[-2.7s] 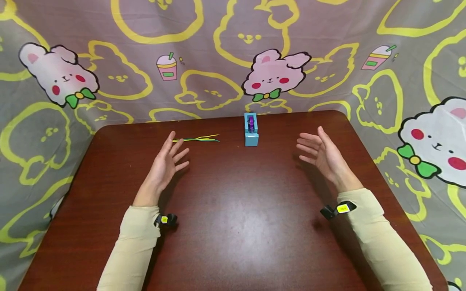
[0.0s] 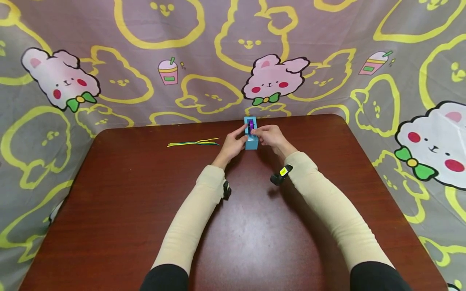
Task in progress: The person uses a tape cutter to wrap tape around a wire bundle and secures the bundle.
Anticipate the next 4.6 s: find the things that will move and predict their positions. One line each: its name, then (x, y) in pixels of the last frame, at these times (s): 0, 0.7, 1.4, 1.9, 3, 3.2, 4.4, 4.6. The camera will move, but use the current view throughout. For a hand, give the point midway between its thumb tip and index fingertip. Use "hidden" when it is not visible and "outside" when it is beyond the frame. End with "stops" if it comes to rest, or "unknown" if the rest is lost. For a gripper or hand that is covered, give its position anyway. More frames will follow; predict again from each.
clear tape strip: (251, 134) (251, 135) (251, 138) (251, 138) (253, 141) (253, 142) (253, 146) (253, 146)
right hand: (252, 132) (252, 135) (252, 138) (253, 141) (254, 146) (254, 147) (253, 154) (254, 155)

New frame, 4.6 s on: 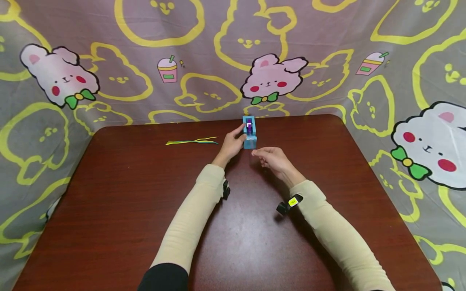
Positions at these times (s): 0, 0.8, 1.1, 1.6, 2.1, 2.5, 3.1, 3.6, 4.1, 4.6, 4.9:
clear tape strip: (251, 145) (252, 148) (252, 149) (252, 151) (252, 153) (253, 155) (253, 158) (252, 161) stops
right hand: (253, 153) (253, 157) (253, 160) (253, 163) (254, 166) (254, 170) (255, 175) (255, 181) stops

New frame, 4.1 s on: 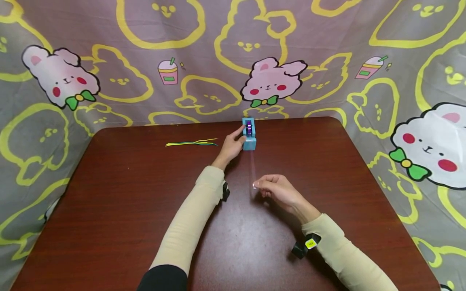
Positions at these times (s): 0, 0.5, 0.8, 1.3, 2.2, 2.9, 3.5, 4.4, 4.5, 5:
left hand: (245, 129) (245, 130) (241, 132) (197, 140) (183, 142) stops

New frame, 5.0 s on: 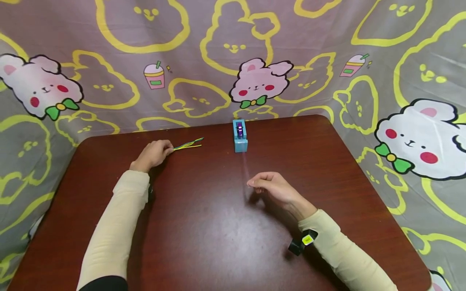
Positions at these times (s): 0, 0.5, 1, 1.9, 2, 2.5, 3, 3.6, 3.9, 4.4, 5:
yellow and green wire bundle: (179, 148) (177, 149) (177, 150) (198, 160) (203, 162) (224, 167) (238, 172) (247, 175) (248, 177) (249, 180) (249, 181)
left hand: (172, 150) (170, 152) (170, 154) (191, 162) (196, 164) (218, 169) (231, 173) (240, 177) (241, 179) (241, 182) (242, 182)

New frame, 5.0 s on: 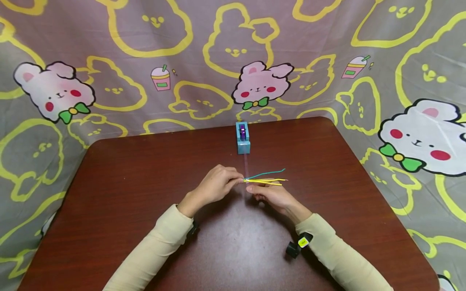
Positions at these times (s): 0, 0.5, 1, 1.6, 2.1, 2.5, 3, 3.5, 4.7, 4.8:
right hand: (247, 189) (246, 182) (246, 185) (246, 183) (251, 173) (252, 185) (253, 187) (254, 187) (257, 179) (257, 179)

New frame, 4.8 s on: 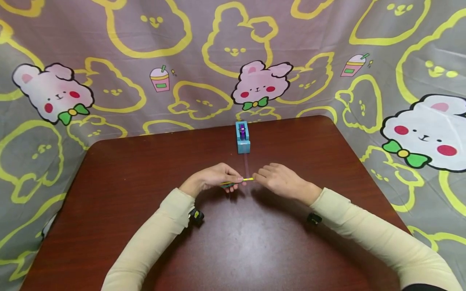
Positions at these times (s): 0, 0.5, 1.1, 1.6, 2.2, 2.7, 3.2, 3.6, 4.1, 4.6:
yellow and green wire bundle: (251, 179) (251, 179) (249, 177) (249, 177) (253, 172) (253, 173) (252, 171) (248, 168) stops
left hand: (243, 183) (243, 180) (241, 176) (241, 177) (246, 176) (243, 175) (242, 175) (241, 170) stops
right hand: (258, 178) (256, 183) (254, 180) (258, 182) (258, 176) (260, 171) (257, 174) (252, 171) (250, 173) (253, 176)

